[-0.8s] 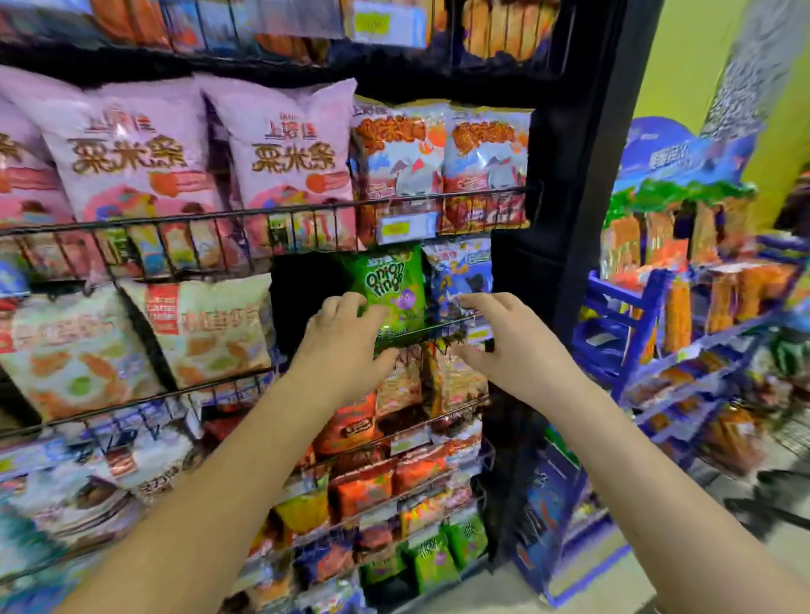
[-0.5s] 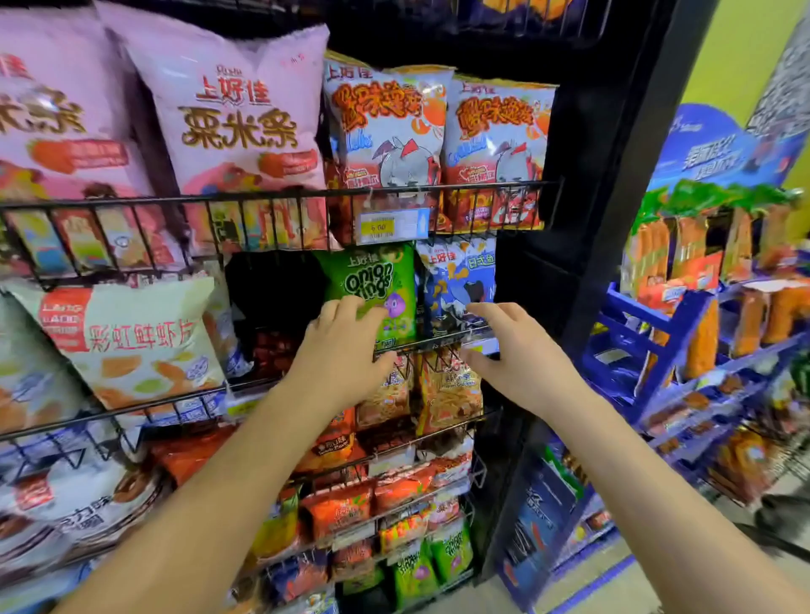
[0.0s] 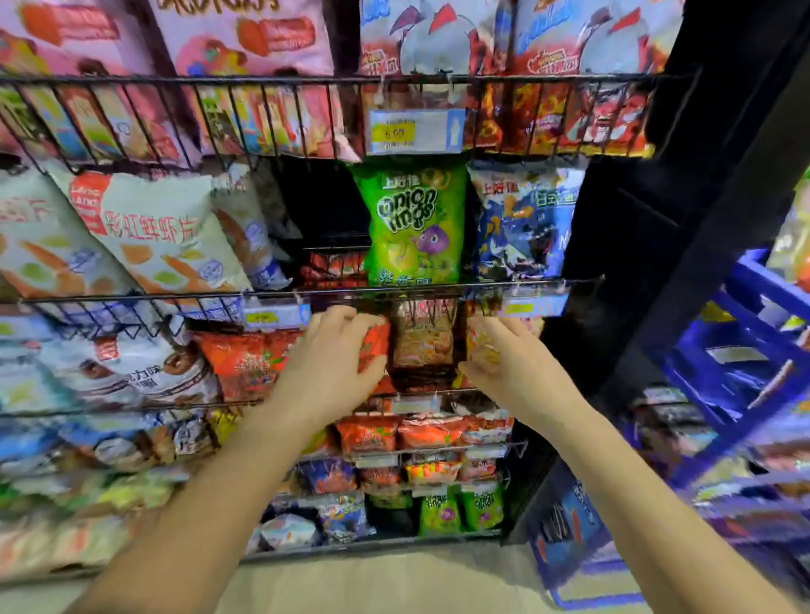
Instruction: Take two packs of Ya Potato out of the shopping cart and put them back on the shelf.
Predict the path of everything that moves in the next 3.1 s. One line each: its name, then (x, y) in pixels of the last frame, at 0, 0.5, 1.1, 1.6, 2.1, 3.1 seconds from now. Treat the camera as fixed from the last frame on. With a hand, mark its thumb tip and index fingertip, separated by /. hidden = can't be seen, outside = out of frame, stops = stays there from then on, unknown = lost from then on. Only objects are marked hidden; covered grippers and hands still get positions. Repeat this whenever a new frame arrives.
left hand: (383, 356)/(373, 315) (353, 414)/(342, 380) (427, 412)/(417, 375) (476, 371)/(456, 369) (493, 376)/(464, 341) (486, 373)/(462, 336)
right hand: (462, 361)/(470, 317) (417, 398)/(420, 360) (483, 400)/(497, 371) (510, 368)/(533, 341) (503, 358)/(528, 333) (496, 355)/(519, 337)

